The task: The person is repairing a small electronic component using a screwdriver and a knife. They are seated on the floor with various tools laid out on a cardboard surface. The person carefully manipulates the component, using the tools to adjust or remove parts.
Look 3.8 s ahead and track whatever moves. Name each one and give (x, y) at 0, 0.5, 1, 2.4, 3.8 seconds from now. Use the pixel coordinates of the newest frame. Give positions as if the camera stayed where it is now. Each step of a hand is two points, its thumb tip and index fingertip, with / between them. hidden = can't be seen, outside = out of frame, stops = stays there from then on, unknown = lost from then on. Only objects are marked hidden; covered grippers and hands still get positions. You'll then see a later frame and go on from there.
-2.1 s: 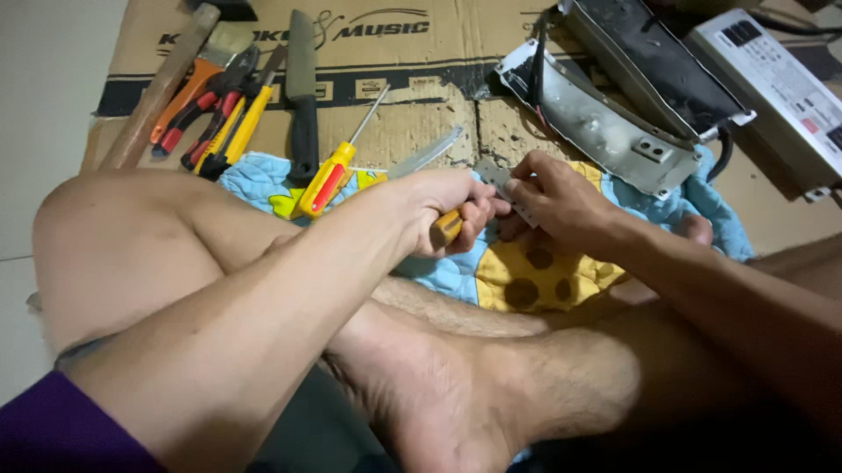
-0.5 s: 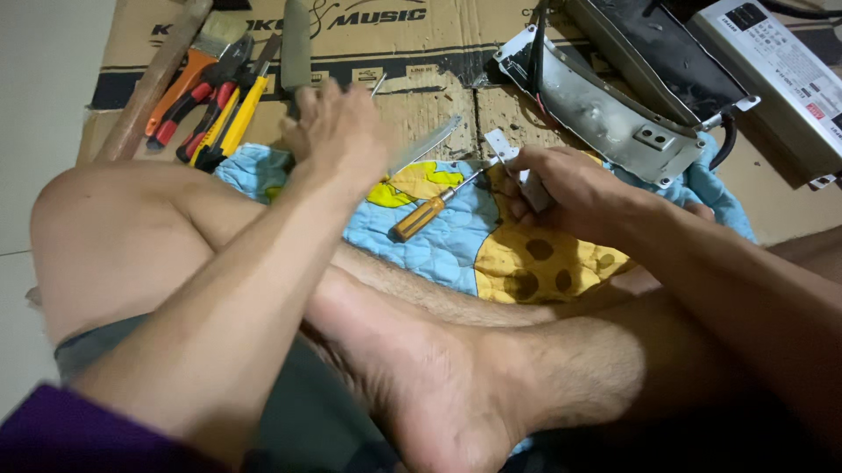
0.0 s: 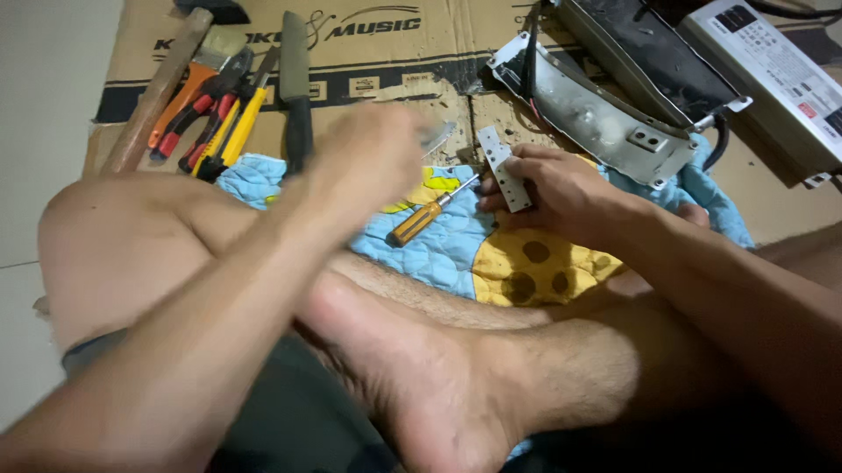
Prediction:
small grey perforated metal component: (504, 168) (500, 169) (503, 161) (506, 168) (521, 169)
yellow and red screwdriver: (394, 155) (446, 196) (451, 215) (467, 184) (469, 184)
left hand: (401, 154)/(424, 149) (422, 200)/(457, 198) (472, 194)/(486, 197) (449, 216)/(472, 199) (447, 201)/(476, 190)

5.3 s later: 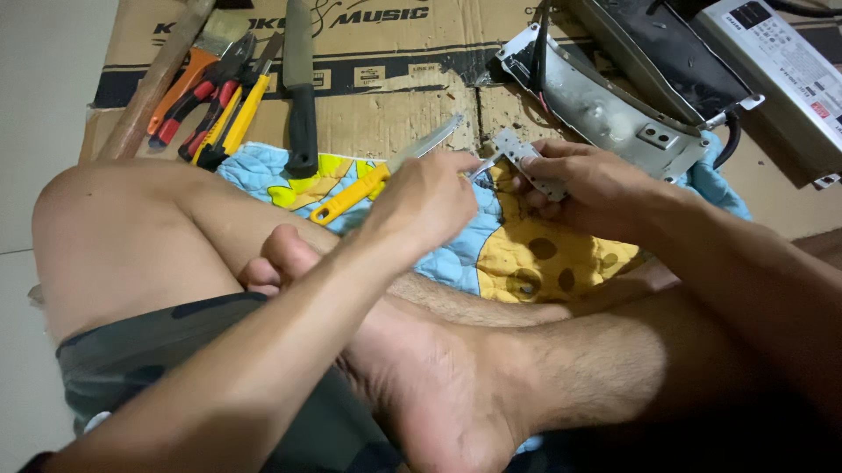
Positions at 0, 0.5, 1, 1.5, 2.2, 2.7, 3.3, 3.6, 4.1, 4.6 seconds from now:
small grey perforated metal component: (529, 164) (526, 160) (519, 157) (533, 138) (539, 150) (536, 172) (528, 177) (525, 176) (539, 170) (538, 170)
small amber-handled screwdriver: hidden hidden hidden hidden (446, 197) (458, 190) (486, 174) (483, 185) (432, 206) (432, 206)
yellow and red screwdriver: (464, 177) (474, 184) (475, 182) (479, 164) (379, 97) (319, 104) stops
yellow-handled knife: (388, 168) (388, 168) (388, 168) (388, 168) (388, 168) (388, 168) (388, 168) (388, 168) (388, 168) (413, 162)
left hand: (461, 194)/(490, 182) (461, 193)/(482, 184) (462, 194)/(477, 180) (459, 184)/(494, 172) (397, 134)/(411, 107) (443, 186)/(450, 186) (462, 186)/(466, 184) (483, 188)/(481, 210) (423, 160)/(412, 148) (407, 169)/(414, 169)
right hand: (521, 166)/(520, 166) (521, 161)/(514, 163) (522, 167)/(516, 170) (530, 150)/(528, 162) (532, 145)/(538, 149) (518, 175)/(522, 172) (513, 180)/(514, 181) (521, 179)/(515, 179) (520, 148)/(509, 147) (522, 147)/(519, 136)

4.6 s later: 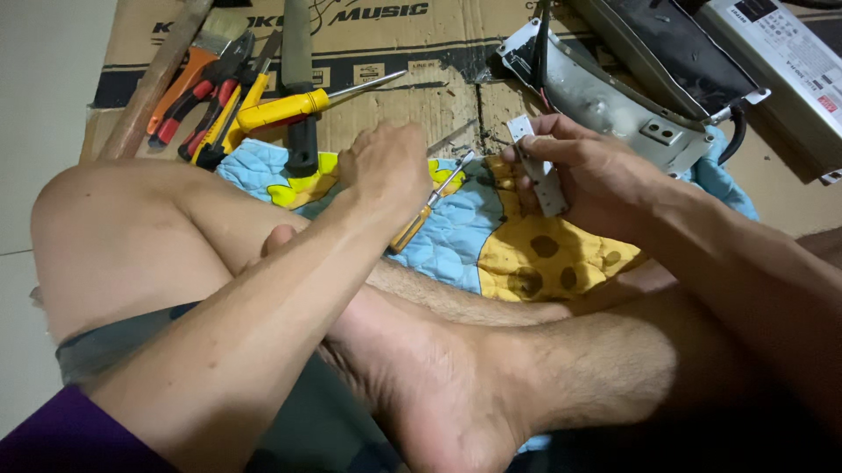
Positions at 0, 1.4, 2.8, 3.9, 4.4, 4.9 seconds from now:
small grey perforated metal component: (537, 166) (528, 164) (517, 182) (511, 182) (513, 184) (513, 172)
yellow-handled knife: (410, 159) (392, 172) (403, 163) (400, 181) stops
left hand: (405, 166)/(412, 166) (437, 200)/(435, 199) (426, 166)/(417, 151) (465, 155)/(452, 170) (462, 161)/(461, 186) (474, 166)/(460, 179)
right hand: (520, 143)/(518, 131) (506, 188)/(536, 152) (514, 176)/(512, 180) (495, 187)/(501, 196) (504, 184)/(506, 193) (526, 188)/(515, 189)

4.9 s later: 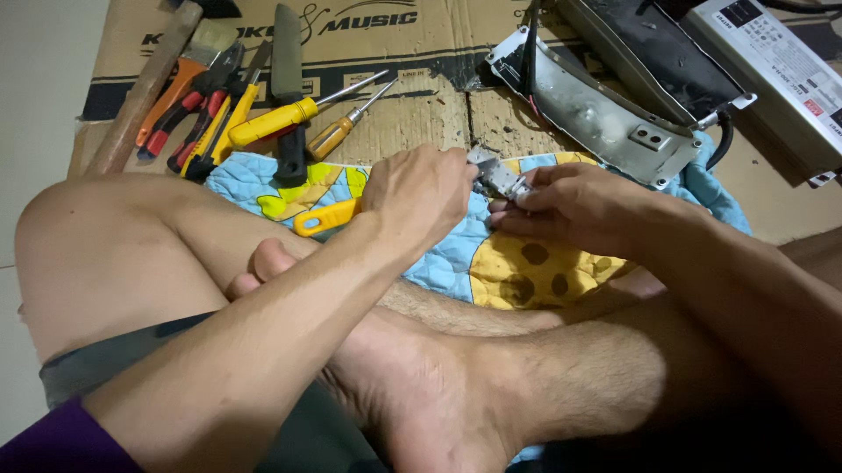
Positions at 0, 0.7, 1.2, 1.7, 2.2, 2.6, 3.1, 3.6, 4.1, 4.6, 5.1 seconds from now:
small grey perforated metal component: (504, 180) (500, 167) (500, 164) (500, 162) (506, 162) (515, 155) (508, 157) (509, 165) stops
yellow-handled knife: (392, 193) (394, 191) (400, 191) (395, 185) (400, 193) (396, 181) (402, 179) (401, 184) (401, 185) (411, 193) (400, 183)
left hand: (465, 175)/(451, 187) (464, 167)/(448, 183) (468, 165)/(447, 185) (472, 157)/(447, 181) (469, 156)/(451, 191) (467, 149)/(443, 182) (471, 142)/(456, 171) (471, 155)/(451, 173) (472, 152)/(456, 173) (477, 164)/(460, 201) (471, 159)/(460, 187)
right hand: (517, 196)/(506, 196) (514, 192)/(512, 197) (519, 181)/(521, 182) (525, 174)/(529, 176) (528, 172)/(539, 174) (536, 168)/(546, 168) (528, 171)/(525, 175) (533, 184)/(529, 182) (528, 185)/(525, 185) stops

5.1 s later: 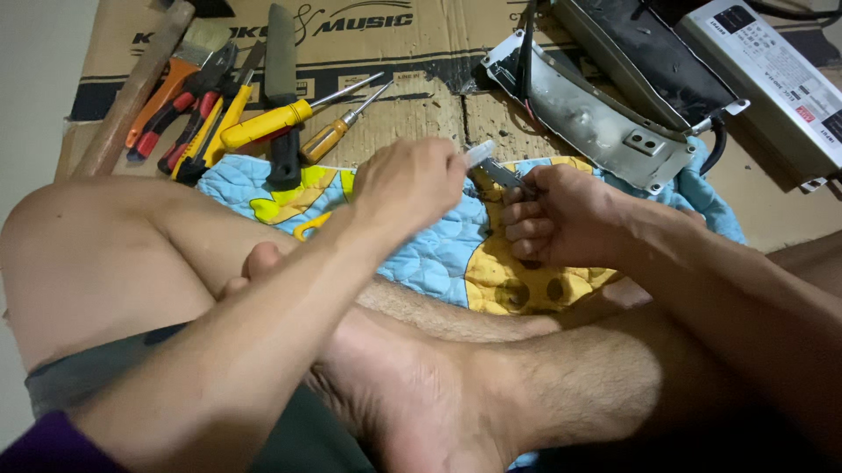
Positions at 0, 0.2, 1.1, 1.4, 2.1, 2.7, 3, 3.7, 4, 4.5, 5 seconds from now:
yellow-handled knife: (396, 188) (404, 197) (393, 193) (393, 199) (391, 199) (398, 231) (389, 213) (389, 213) (391, 215) (392, 214) (397, 210)
left hand: (468, 164)/(456, 192) (471, 176)/(455, 183) (443, 177)/(448, 180) (445, 182)/(450, 183) (452, 176)/(441, 184) (458, 214)/(453, 220) (450, 192)/(437, 197) (452, 190)/(439, 200) (455, 187)/(441, 199) (467, 183)/(446, 201) (475, 180)/(457, 200)
right hand: (524, 188)/(520, 194) (524, 189)/(521, 192) (515, 191)/(514, 196) (515, 189)/(511, 193) (515, 192)/(516, 195) (515, 189)/(501, 207) (497, 187)/(499, 209) (518, 188)/(503, 205) (515, 187)/(504, 201) (520, 189)/(518, 200) (521, 190)/(521, 195)

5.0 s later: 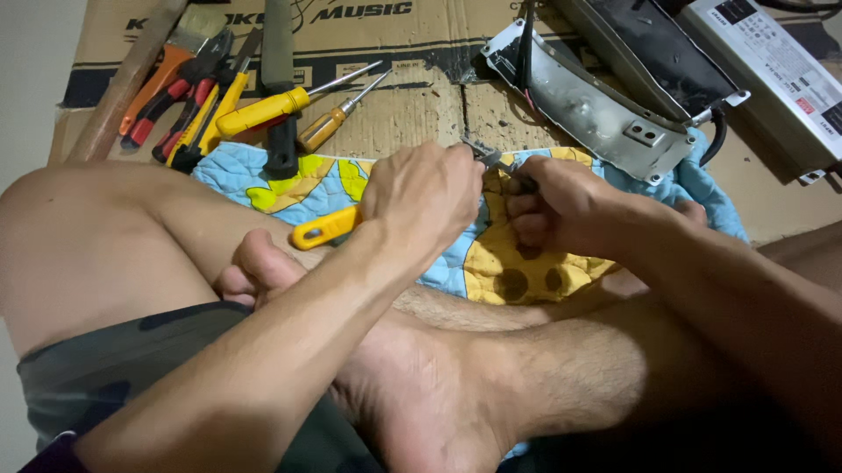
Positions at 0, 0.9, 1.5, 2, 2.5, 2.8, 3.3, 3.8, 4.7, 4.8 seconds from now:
yellow-handled knife: (396, 198) (386, 193) stops
left hand: (475, 169)/(456, 189) (436, 172)/(445, 171) (436, 176)/(445, 177) (451, 175)/(445, 188) (447, 155)/(437, 172) (452, 164)/(444, 183) (448, 158)/(440, 179) (451, 157)/(438, 180) (432, 184)/(431, 199) (430, 183)/(431, 200)
right hand: (521, 180)/(521, 185) (510, 169)/(503, 185) (510, 163)/(498, 182) (512, 175)/(503, 189) (512, 177)/(508, 185) (513, 174)/(507, 184) (508, 176)/(502, 187) (512, 174)/(505, 185) (501, 180)/(499, 198) (508, 176)/(500, 193)

